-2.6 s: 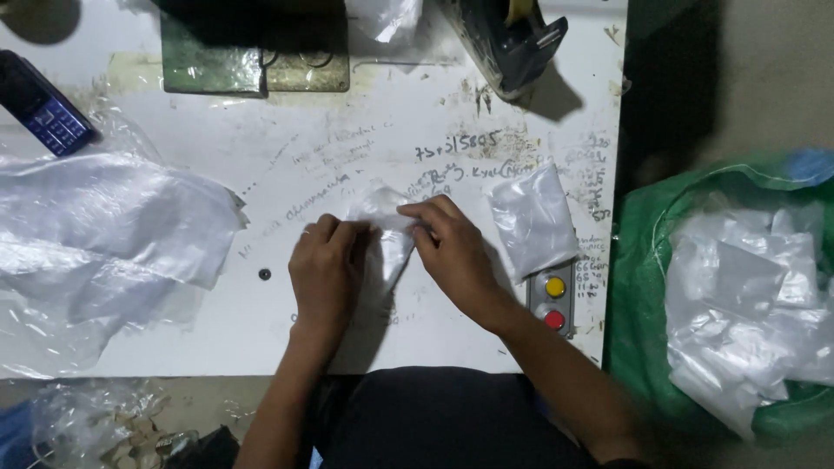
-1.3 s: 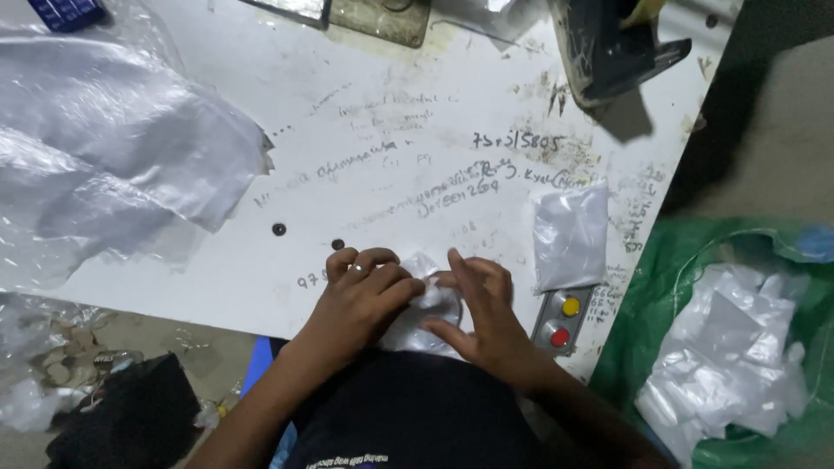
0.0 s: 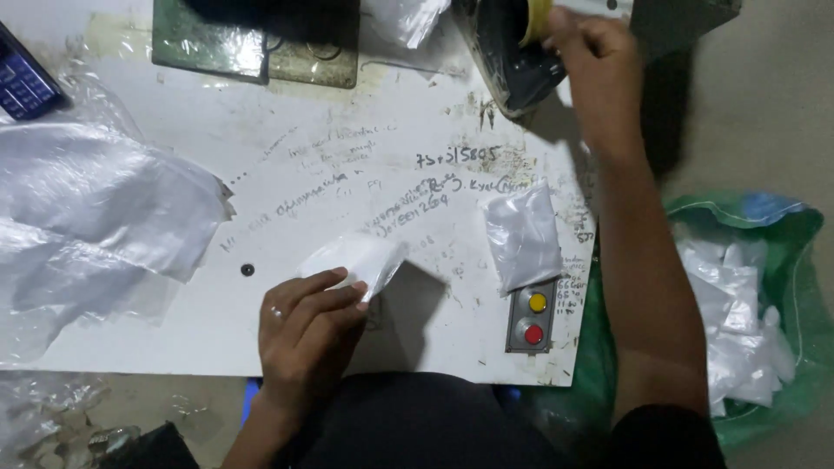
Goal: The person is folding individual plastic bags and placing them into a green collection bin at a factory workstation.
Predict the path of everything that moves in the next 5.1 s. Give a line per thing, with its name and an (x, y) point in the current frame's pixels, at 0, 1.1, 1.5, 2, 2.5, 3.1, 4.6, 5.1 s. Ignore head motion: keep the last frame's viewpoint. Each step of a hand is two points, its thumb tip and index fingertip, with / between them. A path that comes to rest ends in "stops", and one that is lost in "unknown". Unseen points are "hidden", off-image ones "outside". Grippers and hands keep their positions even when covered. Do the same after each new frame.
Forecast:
folded plastic bag packet: (358, 264) (430, 304) (411, 298) (546, 237) (624, 251) hidden hidden hidden
folded plastic bag packet: (521, 237) (521, 237) (521, 237) (521, 237) (594, 261) hidden hidden hidden
stack of clear plastic bags: hidden hidden hidden hidden hidden hidden (548, 225) (417, 396)
stack of clear plastic bags: hidden hidden hidden hidden hidden hidden (380, 288) (321, 269)
left hand: (365, 305)/(360, 313) (414, 297)/(396, 300) (401, 294)/(382, 274) (394, 297)/(386, 282) (407, 303)/(401, 287) (381, 286)/(380, 272) (365, 232)/(349, 177) (396, 427)/(406, 407)
right hand: (568, 18)/(572, 39) (434, 290)/(463, 257) (413, 278)/(428, 238) (531, 243)/(568, 228) (602, 270)/(644, 258) (662, 278)/(667, 272) (542, 252)/(580, 219) (455, 408)/(442, 380)

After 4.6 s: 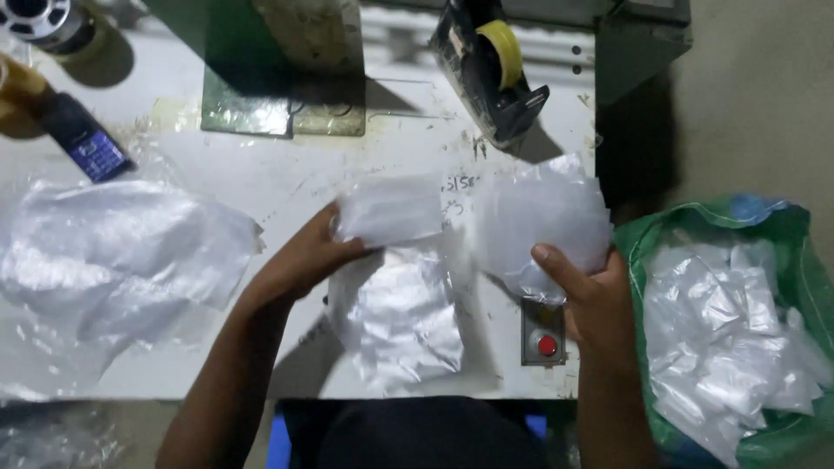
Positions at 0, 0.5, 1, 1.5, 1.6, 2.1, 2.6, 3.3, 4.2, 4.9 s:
stack of clear plastic bags: (541, 228) (437, 400) (411, 373) (404, 320) (426, 333) (482, 295) (470, 300) (429, 329) (371, 360) (289, 288)
stack of clear plastic bags: (395, 280) (381, 257) stops
single clear plastic bag: hidden hidden hidden hidden hidden hidden (230, 232) (255, 276) (298, 327) (283, 288)
left hand: (380, 242)/(364, 203) (419, 431)/(427, 414) (405, 397)/(381, 375) (401, 338)/(404, 340) (404, 351)/(403, 332) (244, 261)/(224, 268) (245, 271)/(233, 275) (299, 305)/(284, 315) (344, 326)/(341, 327) (310, 346)/(300, 324)
right hand: (537, 249)/(570, 222) (474, 409)/(459, 383) (479, 392)/(427, 366) (430, 364)/(428, 312) (435, 361)/(428, 314) (458, 317)/(473, 282) (449, 319)/(461, 287) (419, 348)/(423, 312) (366, 338)/(360, 292) (336, 298)/(350, 296)

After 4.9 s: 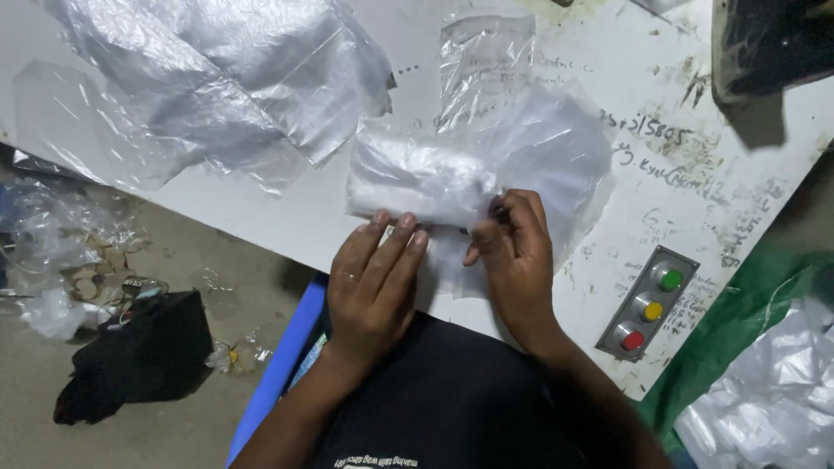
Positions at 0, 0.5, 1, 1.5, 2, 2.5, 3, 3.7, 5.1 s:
stack of clear plastic bags: (424, 179) (422, 185) (407, 224) (410, 282) (412, 289) (392, 254) (428, 242) (444, 259) (691, 208)
stack of clear plastic bags: (547, 163) (547, 163) (547, 163) (547, 163) (547, 163) (547, 163) (547, 163) (547, 163) (502, 326)
left hand: (422, 255)/(427, 229) (406, 211)/(404, 164) (391, 214)/(386, 191) (401, 273)/(396, 260) (401, 263)/(379, 239) (383, 288)/(363, 292) (447, 286)/(435, 285) (459, 298)/(455, 289) (472, 347)/(461, 356)
right hand: (480, 217)/(484, 217) (449, 192)/(446, 167) (400, 301)/(394, 248) (404, 288)/(418, 211) (408, 257)/(413, 243) (771, 99)/(794, 84) outside (476, 275)/(490, 271) (545, 345)/(537, 315)

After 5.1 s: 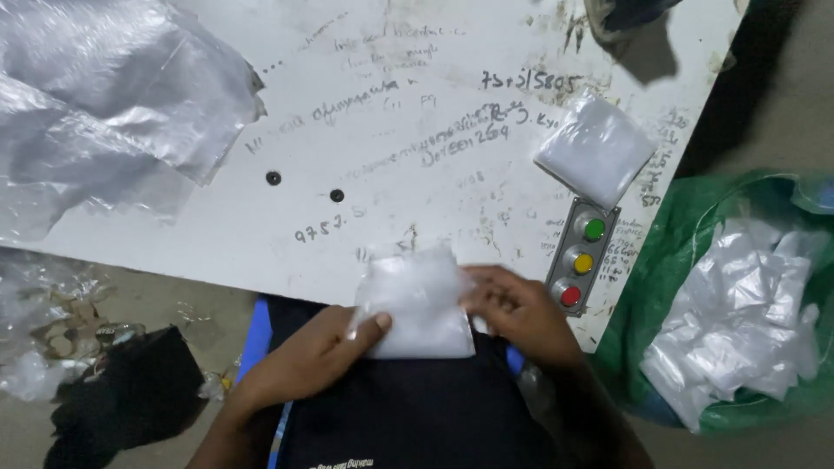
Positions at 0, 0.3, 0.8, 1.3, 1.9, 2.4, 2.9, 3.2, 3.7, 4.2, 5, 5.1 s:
stack of clear plastic bags: (417, 305) (408, 315) (471, 220) (491, 260) (478, 275) (474, 270) (442, 261) (417, 261) (403, 229) (426, 186) (408, 243) (405, 270)
single clear plastic bag: hidden hidden hidden hidden (193, 98) (244, 109) (403, 238) (367, 205) (378, 208) (419, 185) hidden hidden
left hand: (386, 332)/(381, 343) (391, 328)/(373, 309) (416, 266)/(384, 216) (444, 299)/(427, 284) (173, 117)/(172, 140) (253, 163)/(244, 165) (382, 204)/(384, 241) (415, 222)/(408, 233) (456, 261)/(446, 256) (423, 210)/(424, 187) (405, 225)/(398, 217) (410, 249)/(401, 225)
right hand: (472, 316)/(461, 287) (442, 323)/(410, 322) (465, 259)/(464, 244) (475, 255)/(484, 220) (463, 267)/(473, 235) (457, 269)/(469, 234) (435, 270)/(454, 244) (419, 271)/(408, 246) (408, 273)/(407, 269) (474, 201)/(479, 186) (420, 266)/(443, 207) (426, 260)/(443, 202)

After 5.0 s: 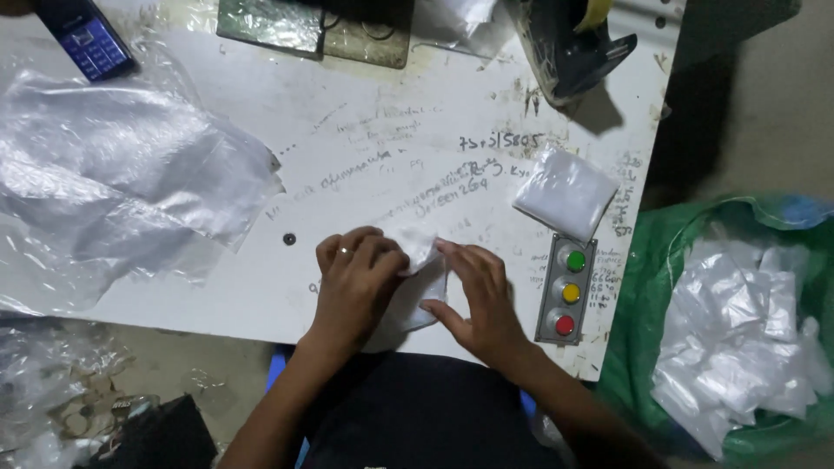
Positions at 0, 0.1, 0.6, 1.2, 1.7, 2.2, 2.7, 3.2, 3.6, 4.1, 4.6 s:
stack of clear plastic bags: (564, 191) (564, 191) (564, 191) (564, 191) (564, 191) (564, 191) (564, 191) (564, 191) (557, 203) outside hidden
stack of clear plastic bags: (410, 287) (411, 312) (402, 277) (408, 316) (391, 276) (413, 268) (445, 293) (462, 289) (561, 182) outside hidden
left hand: (407, 271)/(400, 264) (413, 292)/(403, 271) (389, 265)/(390, 255) (397, 285)/(384, 277) (373, 303)/(368, 315) (402, 298)/(399, 307) (447, 294)/(437, 298) (437, 282)/(422, 264) (440, 285)/(436, 269) (437, 282)/(428, 266) (445, 278)/(438, 263)
right hand: (423, 307)/(437, 253) (428, 301)/(438, 248) (401, 329)/(400, 297) (415, 287)/(421, 277) (645, 26)/(654, 40) (617, 105)/(630, 131) (467, 277)/(471, 287) (460, 274)/(477, 258) (549, 198)/(578, 161) outside (732, 283)/(741, 278)

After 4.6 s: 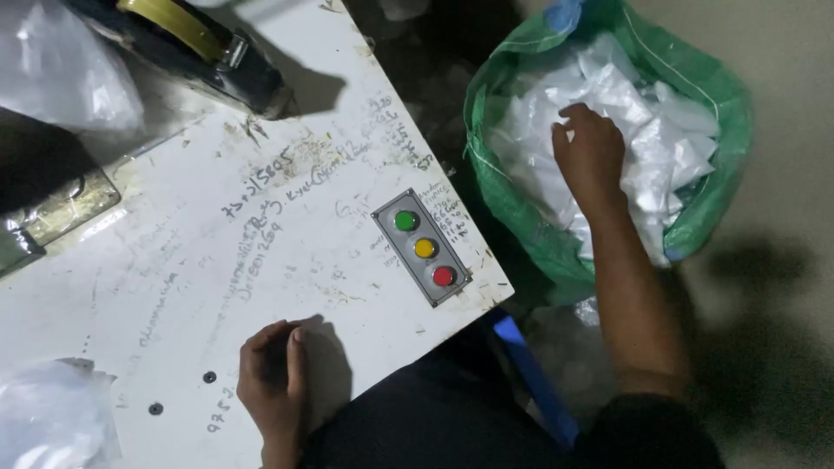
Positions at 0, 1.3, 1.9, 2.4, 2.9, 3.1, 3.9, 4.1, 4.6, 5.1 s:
stack of clear plastic bags: hidden (52, 57) (52, 57) (52, 57) (52, 57) (52, 57) (121, 88) (239, 174) (291, 273) (312, 423)
stack of clear plastic bags: hidden outside outside outside outside outside outside outside (228, 299) (224, 312)
left hand: (296, 333)/(282, 326) (150, 257)/(110, 241) (146, 254)/(114, 237) (146, 249)/(136, 252) (90, 275)/(70, 253) outside outside outside (170, 336)/(58, 347) (293, 439)/(313, 449)
right hand: (556, 131)/(562, 120) (213, 287)/(199, 234) (222, 281)/(203, 224) (229, 281)/(208, 222) (223, 275)/(209, 219) (186, 225)/(200, 157) (126, 125)/(179, 71) (250, 185)/(291, 143) (333, 306)/(341, 278) (336, 402)/(331, 397)

